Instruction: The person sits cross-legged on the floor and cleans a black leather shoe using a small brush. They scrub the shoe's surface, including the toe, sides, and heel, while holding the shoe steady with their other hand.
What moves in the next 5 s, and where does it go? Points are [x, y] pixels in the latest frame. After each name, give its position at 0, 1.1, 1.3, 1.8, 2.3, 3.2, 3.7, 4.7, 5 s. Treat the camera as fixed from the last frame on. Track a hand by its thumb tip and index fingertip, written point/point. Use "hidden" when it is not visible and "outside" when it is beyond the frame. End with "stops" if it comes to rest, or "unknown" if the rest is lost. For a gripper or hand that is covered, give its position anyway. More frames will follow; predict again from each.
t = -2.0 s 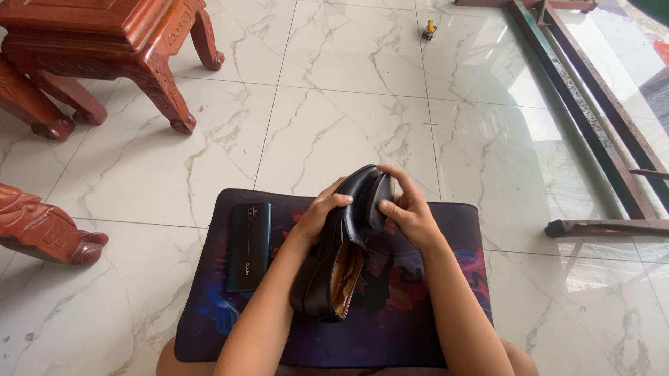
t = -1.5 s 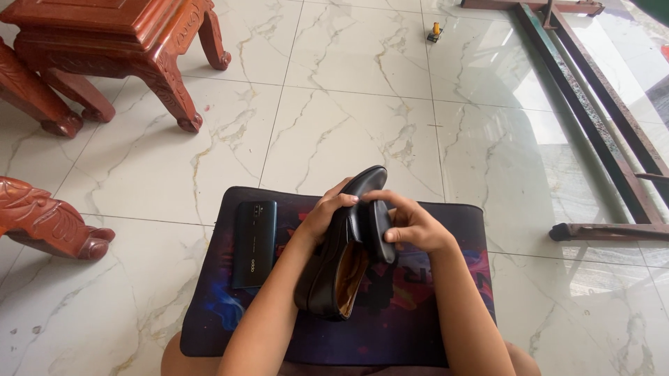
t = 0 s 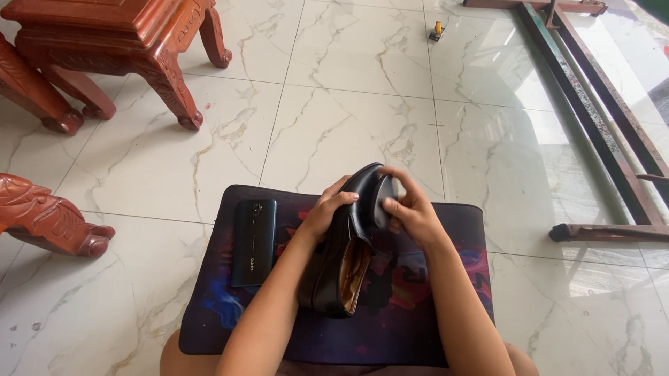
black leather shoe: [341, 241] [342, 246] [345, 244] [356, 246] [364, 242] [357, 240] [356, 236] stops
small black oval shoe brush: [383, 202] [378, 220] [386, 199] [388, 224] [389, 199] [383, 239] [381, 223] [379, 244] [379, 243]
left hand: [358, 197]/[368, 180] [352, 192]/[369, 181] [354, 194]/[371, 170] [368, 199]/[372, 177] [369, 190]/[360, 175] [371, 194]/[360, 173] [368, 190]/[352, 171] stops
right hand: [385, 200]/[384, 166] [379, 220]/[375, 178] [389, 197]/[388, 164] [389, 223]/[377, 187] [402, 202]/[396, 170] [392, 240]/[376, 207] [390, 223]/[378, 189] [389, 241]/[369, 207] [388, 240]/[369, 206]

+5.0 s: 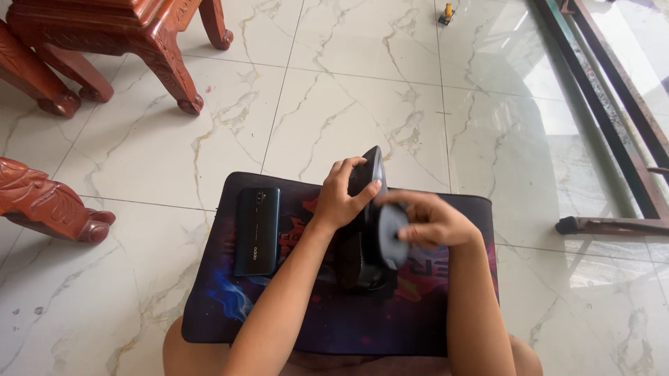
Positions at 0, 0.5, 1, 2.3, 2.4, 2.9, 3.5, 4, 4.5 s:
black leather shoe: [365, 225] [367, 224] [369, 228] [365, 227] [367, 227] [366, 230] [367, 229] [367, 231] [346, 217]
small black oval shoe brush: [391, 236] [396, 250] [394, 218] [390, 234] [393, 218] [398, 210] [398, 227] [396, 220] [377, 193]
left hand: [381, 183]/[365, 162] [382, 185]/[368, 163] [383, 186]/[368, 166] [382, 184]/[369, 166] [381, 183]/[369, 164] [379, 190]/[369, 169] [381, 187]/[369, 169] [379, 188]/[369, 168] [343, 172]/[342, 155]
right hand: [401, 233]/[381, 197] [405, 251]/[380, 217] [402, 217]/[388, 183] [399, 231]/[382, 195] [404, 217]/[392, 180] [410, 209]/[400, 178] [407, 223]/[393, 191] [406, 219]/[395, 187] [394, 188]/[378, 194]

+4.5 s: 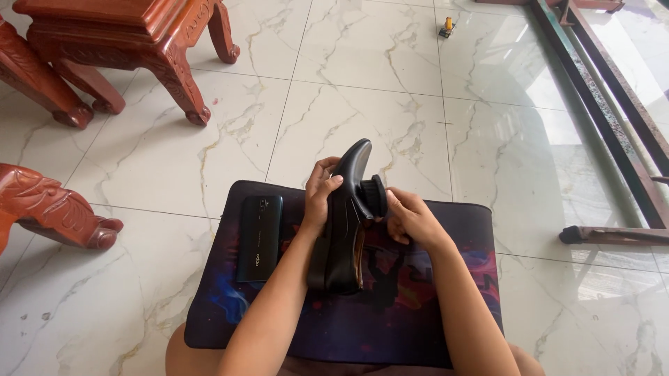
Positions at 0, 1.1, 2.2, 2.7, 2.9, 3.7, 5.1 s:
black leather shoe: [344, 219] [352, 222] [356, 232] [347, 212] [340, 203] [354, 203] [366, 208]
small black oval shoe brush: [374, 196] [393, 190] [393, 184] [389, 196] [389, 209] [391, 192] [384, 210]
left hand: [340, 176]/[339, 160] [343, 186]/[354, 160] [362, 202]/[367, 173] [341, 186]/[331, 152] [330, 180]/[320, 148] [328, 165]/[337, 169] [350, 196]/[363, 176]
right hand: [391, 191]/[376, 197] [408, 187]/[403, 179] [400, 184]/[402, 168] [409, 190]/[389, 175] [402, 208]/[382, 185] [410, 186]/[391, 175] [375, 214]/[375, 181]

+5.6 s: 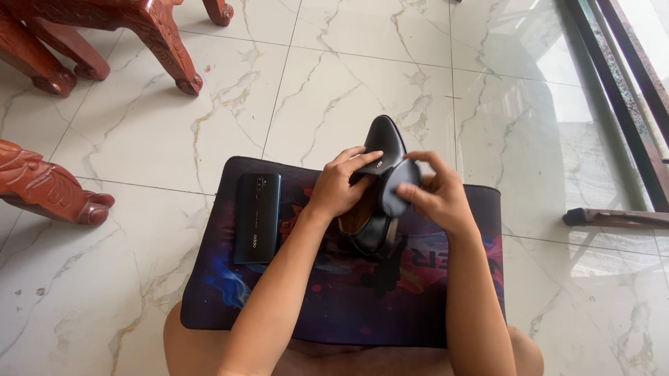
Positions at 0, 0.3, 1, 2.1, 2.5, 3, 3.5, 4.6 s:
black leather shoe: [373, 190] [373, 191] [375, 194] [374, 194] [373, 195] [373, 194] [373, 195] [371, 208]
small black oval shoe brush: [399, 188] [398, 198] [402, 187] [401, 183] [397, 203] [401, 186] [399, 209] [412, 197]
left hand: [369, 179]/[382, 153] [377, 177]/[385, 156] [375, 178]/[382, 163] [366, 177]/[377, 170] [364, 177]/[377, 172] [368, 180]/[378, 169] [368, 182]/[377, 173] [376, 197]/[376, 188]
right hand: [400, 188]/[407, 155] [399, 201]/[401, 161] [406, 184]/[407, 151] [414, 178]/[407, 151] [403, 196]/[395, 162] [413, 180]/[408, 151] [406, 203]/[393, 171] [419, 188]/[410, 159]

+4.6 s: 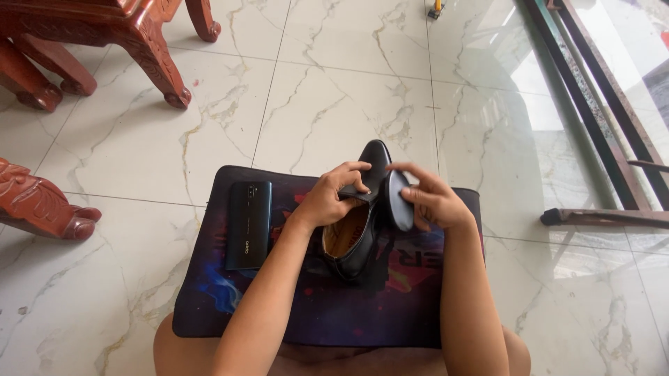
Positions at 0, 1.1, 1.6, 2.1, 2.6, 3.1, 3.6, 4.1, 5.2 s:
small black oval shoe brush: [398, 200] [408, 180] [408, 179] [405, 201] [408, 180] [405, 203] [407, 191] [408, 168] [402, 173]
right hand: [405, 190]/[396, 163] [422, 170]/[412, 148] [424, 169]/[417, 147] [417, 190]/[404, 164] [422, 172]/[415, 147] [414, 193]/[402, 166] [419, 180]/[411, 154] [425, 162]/[421, 146] [417, 163]/[415, 145]

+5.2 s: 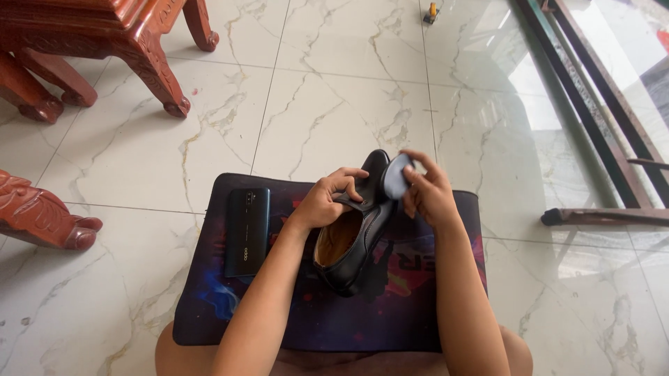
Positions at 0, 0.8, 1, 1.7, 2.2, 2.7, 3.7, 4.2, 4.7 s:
black leather shoe: [355, 225] [355, 224] [356, 224] [357, 225] [387, 227] [396, 232] [356, 240] [356, 238] [362, 229]
small black oval shoe brush: [396, 176] [396, 183] [400, 169] [391, 180] [388, 172] [403, 163] [398, 170] [395, 168] [388, 175]
left hand: [354, 206]/[360, 199] [353, 208]/[360, 201] [352, 210]/[360, 202] [351, 214]/[366, 203] [361, 192]/[358, 163] [390, 212]/[372, 153] [369, 208]/[374, 164] [370, 205]/[368, 171] [369, 184]/[363, 162]
right hand: [410, 167]/[408, 149] [407, 172]/[405, 151] [414, 164]/[410, 150] [405, 170]/[402, 153] [403, 161]/[398, 162] [419, 161]/[399, 177] [408, 174]/[406, 147] [405, 169]/[403, 154] [395, 173]/[405, 152]

